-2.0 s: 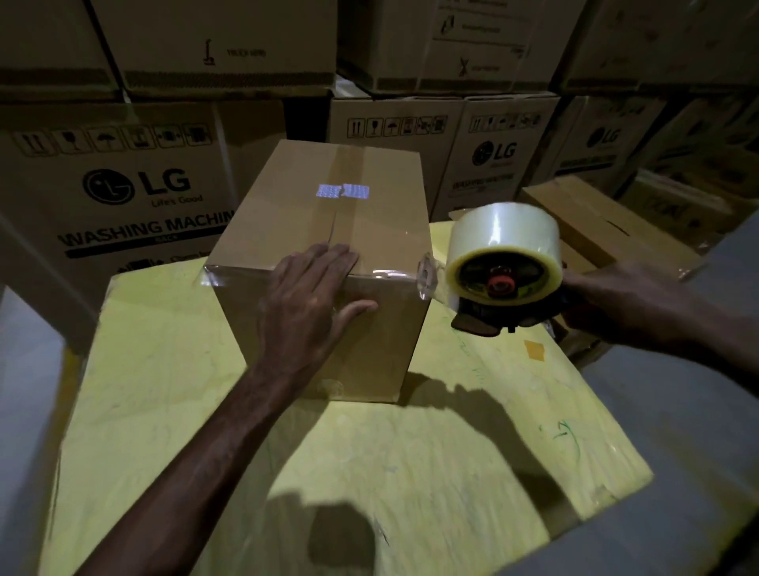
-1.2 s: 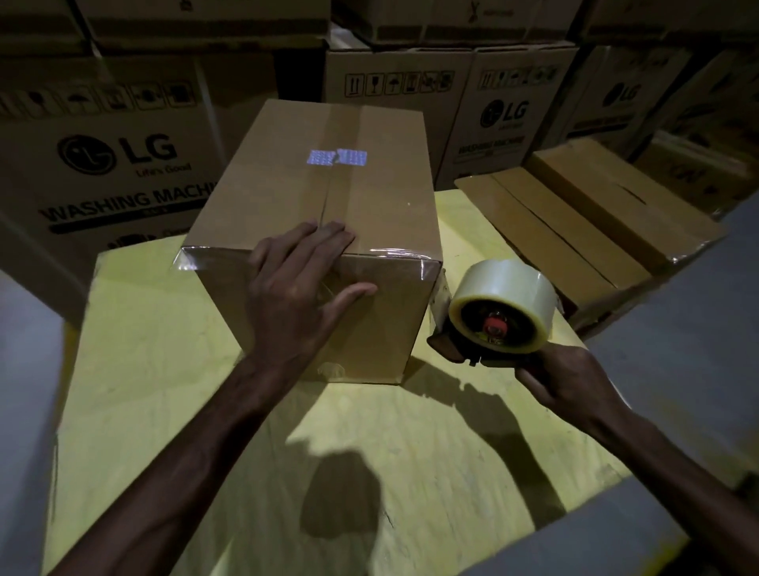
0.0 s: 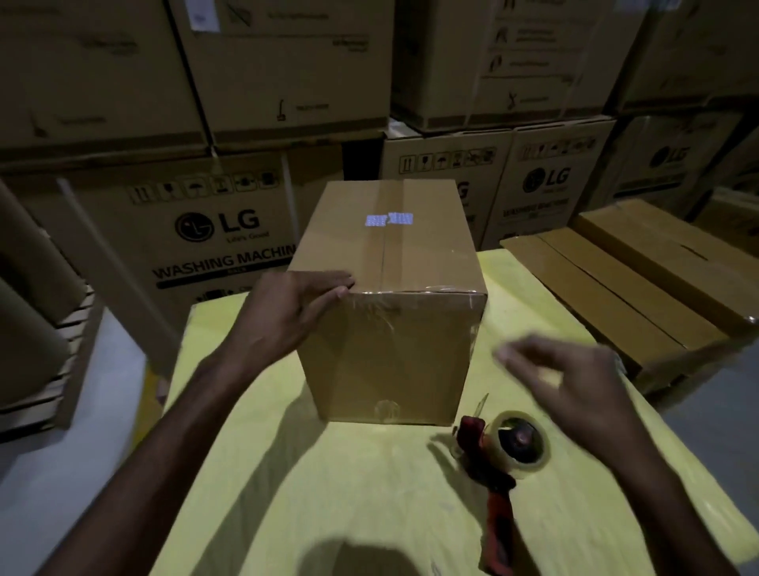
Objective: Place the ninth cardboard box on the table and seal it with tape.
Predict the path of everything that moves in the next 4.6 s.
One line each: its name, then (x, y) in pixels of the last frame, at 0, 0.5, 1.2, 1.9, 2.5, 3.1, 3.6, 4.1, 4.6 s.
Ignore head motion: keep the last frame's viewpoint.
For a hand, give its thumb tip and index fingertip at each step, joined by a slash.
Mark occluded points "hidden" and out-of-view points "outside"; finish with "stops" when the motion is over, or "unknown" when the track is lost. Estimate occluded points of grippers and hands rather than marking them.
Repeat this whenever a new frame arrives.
left hand: (346, 288)/(351, 274) (377, 298)/(369, 281) (297, 303)/(294, 288) (287, 314)/(301, 275) (315, 320)/(335, 248) (338, 340)/(330, 252) (323, 286)/(320, 252) (319, 288)/(306, 253) (324, 258)/(332, 267)
right hand: (493, 366)/(494, 366) (388, 305)/(393, 292) (468, 307)/(468, 292) (480, 329)/(445, 251) (445, 319)/(430, 242) (428, 336)/(490, 256) (456, 329)/(503, 312) (467, 281)/(463, 251) (471, 240)/(443, 263)

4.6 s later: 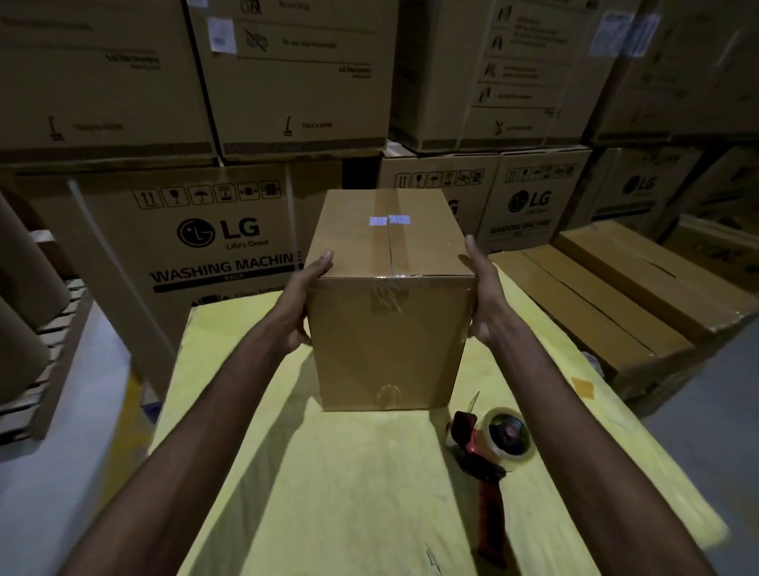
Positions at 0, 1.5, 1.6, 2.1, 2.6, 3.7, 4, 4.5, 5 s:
brown cardboard box with white label: (389, 297) (358, 310) (354, 305) (346, 302) (355, 305) (364, 305) stops
red tape dispenser with clear tape roll: (489, 455) (489, 455) (489, 455) (489, 455) (489, 455) (491, 453) (483, 463) (448, 427) (454, 400)
left hand: (336, 256)/(339, 266) (419, 314)/(366, 272) (400, 304)/(356, 270) (297, 255)/(287, 240) (309, 281)/(263, 270) (428, 466)/(422, 481) (413, 436)/(422, 462) (404, 428)/(424, 436) (378, 460)/(390, 446)
right hand: (467, 243)/(441, 264) (455, 248)/(458, 233) (457, 257)/(460, 238) (344, 291)/(364, 258) (422, 256)/(417, 274) (474, 481)/(500, 491) (476, 504)/(507, 492) (448, 485)/(485, 436) (455, 454)/(492, 406)

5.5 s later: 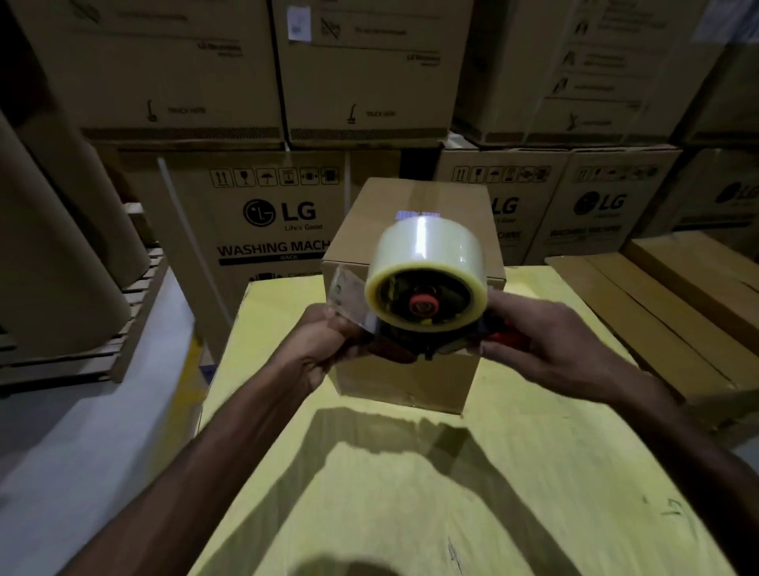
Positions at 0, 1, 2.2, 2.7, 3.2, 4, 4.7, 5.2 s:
red tape dispenser with clear tape roll: (425, 299) (406, 214) (415, 217) (404, 212) (393, 219) (478, 231) (534, 258) (570, 276)
left hand: (362, 347)/(370, 337) (313, 250)/(311, 252) (327, 277)/(319, 303) (384, 309)/(360, 248) (376, 303)/(356, 253) (458, 335)/(439, 281) unknown
right hand: (479, 350)/(458, 297) (461, 260)/(445, 218) (465, 260)/(441, 223) (457, 247)/(429, 215) (462, 245)/(424, 213) (552, 254)/(506, 227) unknown

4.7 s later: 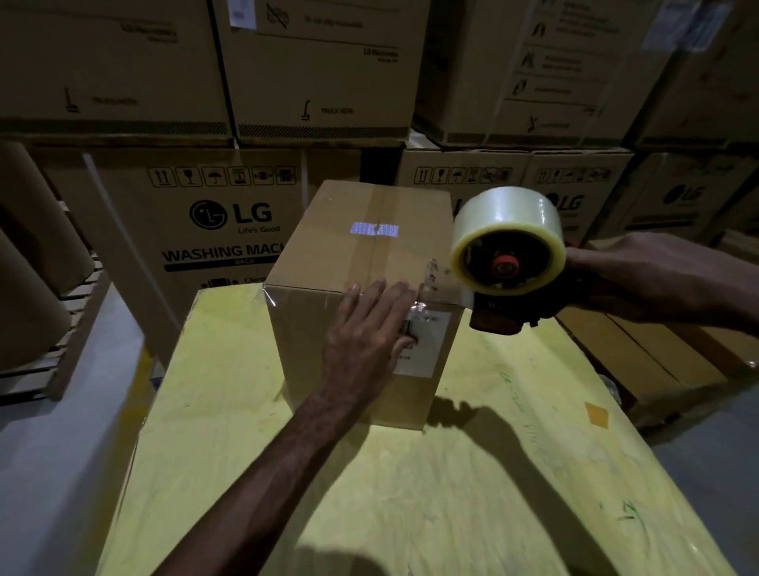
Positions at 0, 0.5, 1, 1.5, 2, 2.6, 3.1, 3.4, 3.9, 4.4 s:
red tape dispenser with clear tape roll: (482, 280) (519, 298) (530, 336) (496, 355) (498, 465) (479, 485) stops

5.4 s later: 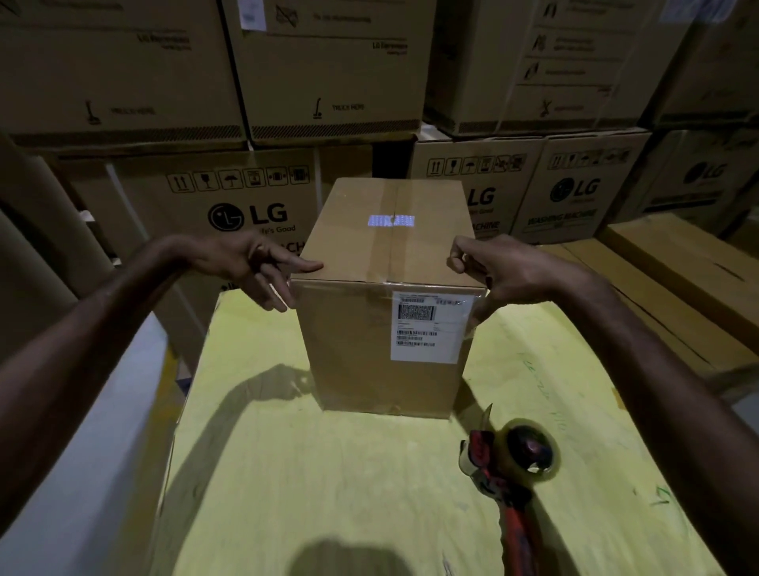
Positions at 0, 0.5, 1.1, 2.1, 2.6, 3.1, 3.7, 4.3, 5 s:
brown cardboard box with white label: (389, 292) (389, 292) (389, 292) (389, 292) (384, 291) (468, 255) outside outside outside
left hand: (264, 301)/(315, 275) (317, 314)/(321, 260) (381, 291)/(348, 262) (357, 281)/(316, 239) (321, 264)/(338, 277) (395, 265)/(401, 272) outside outside outside
right hand: (471, 320)/(463, 274) (464, 322)/(461, 266) (423, 292)/(450, 258) (453, 275)/(499, 249) (457, 266)/(436, 289) (576, 294)/(543, 289) outside outside outside

